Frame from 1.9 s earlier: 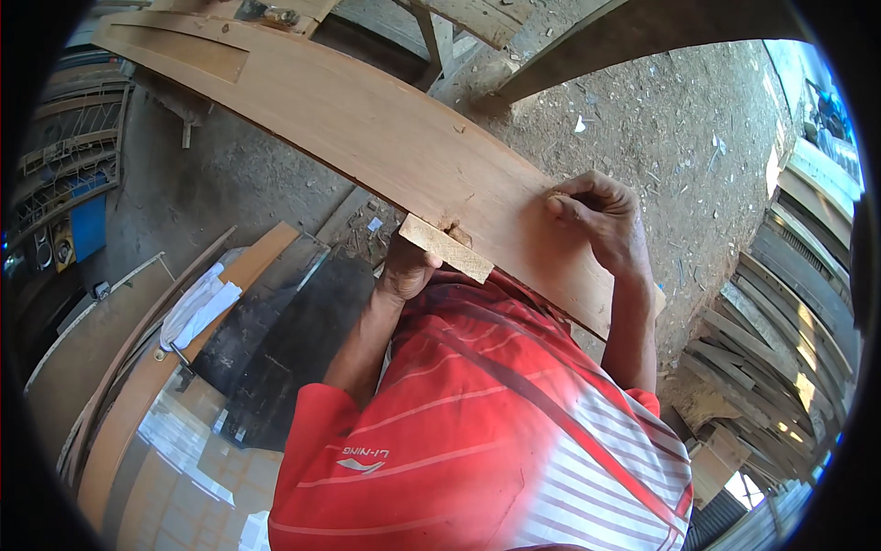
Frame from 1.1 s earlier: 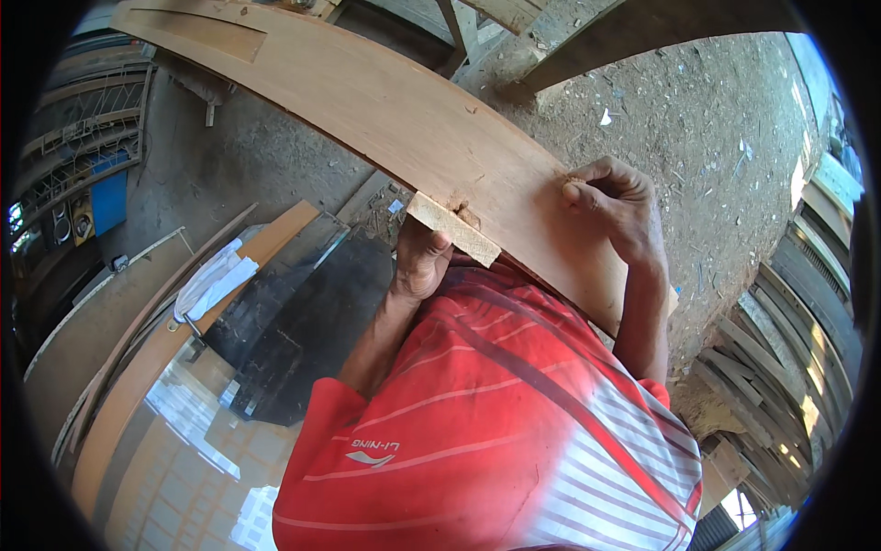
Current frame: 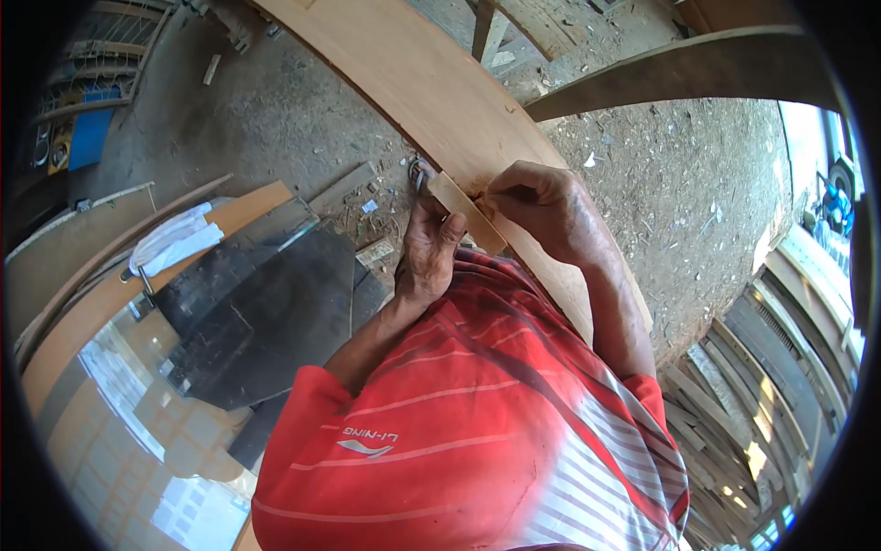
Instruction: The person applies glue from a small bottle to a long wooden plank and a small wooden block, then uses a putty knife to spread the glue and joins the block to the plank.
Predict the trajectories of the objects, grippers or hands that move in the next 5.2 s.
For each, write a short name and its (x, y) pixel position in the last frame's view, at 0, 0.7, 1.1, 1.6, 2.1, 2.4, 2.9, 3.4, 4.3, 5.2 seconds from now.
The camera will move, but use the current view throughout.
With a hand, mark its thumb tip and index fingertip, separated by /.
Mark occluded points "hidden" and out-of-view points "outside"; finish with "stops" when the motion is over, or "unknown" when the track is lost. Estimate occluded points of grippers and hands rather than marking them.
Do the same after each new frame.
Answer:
small wooden block: (467, 214) (475, 211) (478, 210) (481, 210) (481, 210) (478, 209) (472, 190) (489, 180) (498, 191) (468, 193)
left hand: (458, 221)/(451, 195) (467, 212)/(460, 208) (470, 209)/(465, 202) (472, 207)/(470, 186) (473, 207)/(472, 185) (472, 206)/(470, 197) (468, 199)/(472, 185) (473, 187)/(485, 174) (485, 192)/(497, 178) (468, 206)/(483, 180)
right hand: (497, 201)/(498, 196) (496, 204)/(489, 195) (496, 202)/(489, 193) (494, 202)/(486, 192) (494, 205)/(485, 192) (502, 215)/(508, 172) (485, 228)/(480, 208) (492, 215)/(489, 198) (499, 226)/(493, 210) (477, 235)/(478, 213)

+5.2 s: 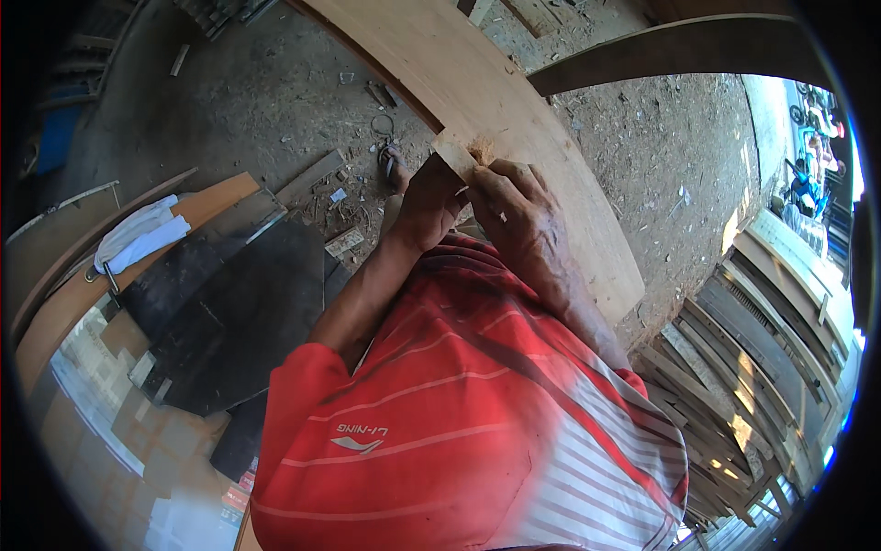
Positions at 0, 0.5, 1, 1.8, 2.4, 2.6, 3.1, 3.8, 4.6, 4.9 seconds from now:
small wooden block: (458, 160) (451, 166) (448, 168) (421, 170) (430, 156) (452, 167) (454, 163) (460, 170) (447, 158) (450, 169)
left hand: (460, 172)/(472, 148) (452, 164)/(471, 150) (446, 170)/(467, 158) (457, 203)/(451, 176) (434, 168)/(446, 159) (449, 169)/(454, 153) (454, 169)/(463, 157) (454, 166)/(463, 174) (453, 167)/(461, 151) (449, 173)/(455, 161)
right hand: (474, 198)/(475, 175) (470, 204)/(471, 177) (467, 209)/(469, 176) (460, 220)/(460, 177) (459, 228)/(465, 174) (482, 201)/(493, 158) (476, 191)/(482, 148) (488, 208)/(487, 158) (482, 207)/(478, 153) (483, 159)/(491, 109)

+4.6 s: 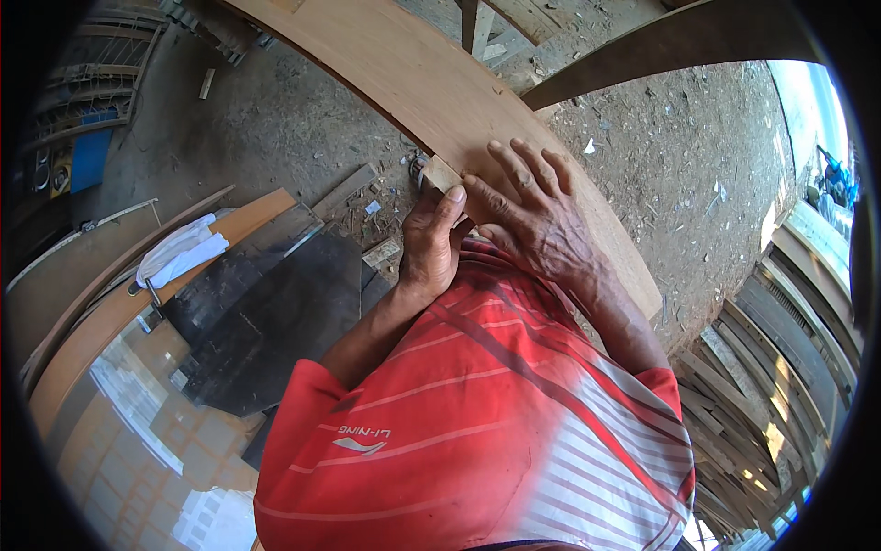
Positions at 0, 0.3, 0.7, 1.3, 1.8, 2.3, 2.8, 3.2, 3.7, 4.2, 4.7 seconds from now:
small wooden block: (449, 180) (455, 190) (471, 197) (473, 204) (468, 202) (466, 194) stops
metal putty knife: outside outside outside outside (398, 5) (518, 106) (519, 158) (497, 163) stops
left hand: (454, 191)/(464, 173) (453, 194)/(461, 181) (456, 188)/(462, 207) (467, 201)/(469, 221) (462, 195)/(466, 207) (459, 190)/(462, 196) (459, 188)/(459, 197) (456, 192)/(460, 184) (454, 192)/(461, 178) (456, 192)/(461, 181) (459, 186)/(461, 190)
right hand: (484, 227)/(476, 175) (483, 180)/(486, 130) (471, 113)/(469, 66) outside outside (559, 116)/(559, 127) (544, 142)/(558, 137) (513, 144)/(531, 136) (515, 145)/(534, 132) stops

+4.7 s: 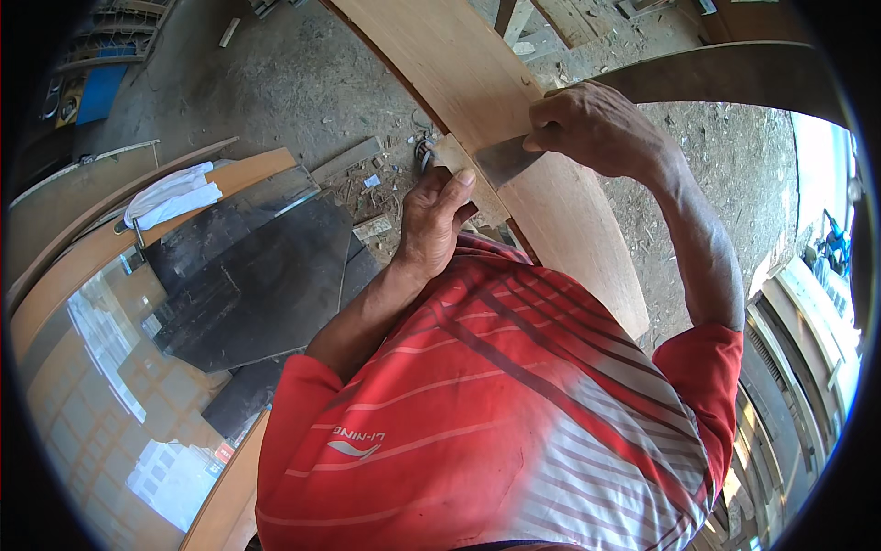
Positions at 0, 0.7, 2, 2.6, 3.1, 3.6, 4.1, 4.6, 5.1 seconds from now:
metal putty knife: (513, 158) (505, 160) (538, 188) (541, 198) (543, 183) (553, 162) (513, 161) (510, 159) (509, 150)
right hand: (529, 136)/(555, 129) (539, 199)/(523, 163) (549, 242)/(542, 199) (565, 246)/(550, 208) (574, 225)/(556, 192) (594, 190)/(570, 159) (567, 167)/(536, 146) (564, 168)/(532, 146) (560, 159)/(529, 136)

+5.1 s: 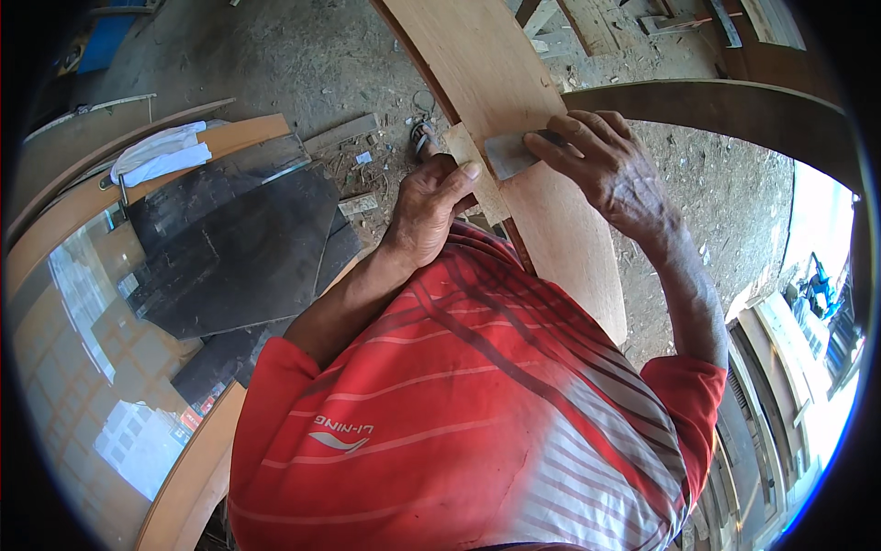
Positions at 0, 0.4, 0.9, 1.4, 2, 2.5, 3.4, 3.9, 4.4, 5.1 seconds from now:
metal putty knife: (519, 153) (521, 150) (523, 168) (554, 155) (550, 162) (531, 166) (541, 166) (518, 184) (515, 179) (521, 190)
left hand: (471, 166)/(470, 174) (471, 167)/(472, 173) (472, 168)/(476, 171) (473, 165)/(476, 163) (474, 163)/(474, 171) (470, 167)/(478, 154) (474, 166)/(476, 170) stops
right hand: (565, 167)/(537, 139) (570, 168)/(543, 134) (558, 222)/(543, 178) (572, 211)/(568, 168) (589, 185)/(571, 153) (578, 182)/(557, 153) (567, 217)/(556, 179) (521, 234)/(531, 199) (527, 232)/(530, 195) (524, 242)/(536, 208)

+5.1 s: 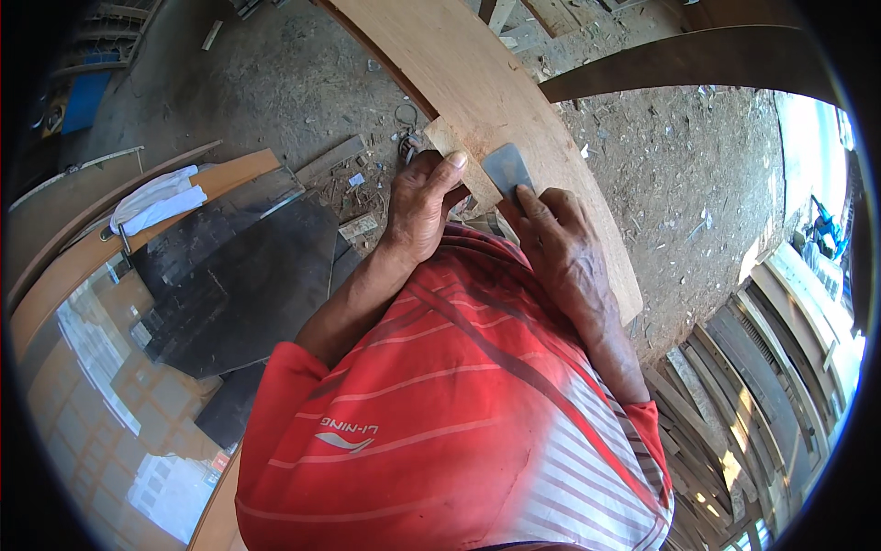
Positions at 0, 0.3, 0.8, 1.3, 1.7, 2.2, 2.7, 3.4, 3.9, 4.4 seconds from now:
metal putty knife: (509, 174) (521, 179) (516, 174) (510, 173) (504, 166) (494, 144) (504, 165) (525, 184) (512, 173) (501, 162)
right hand: (522, 224)/(527, 188) (534, 234)/(535, 196) (531, 227)/(535, 190) (525, 223)/(528, 185) (523, 222)/(521, 183) (515, 204)/(511, 160) (524, 221)/(519, 181) (538, 239)/(536, 200) (525, 229)/(526, 191) (518, 216)/(517, 175)

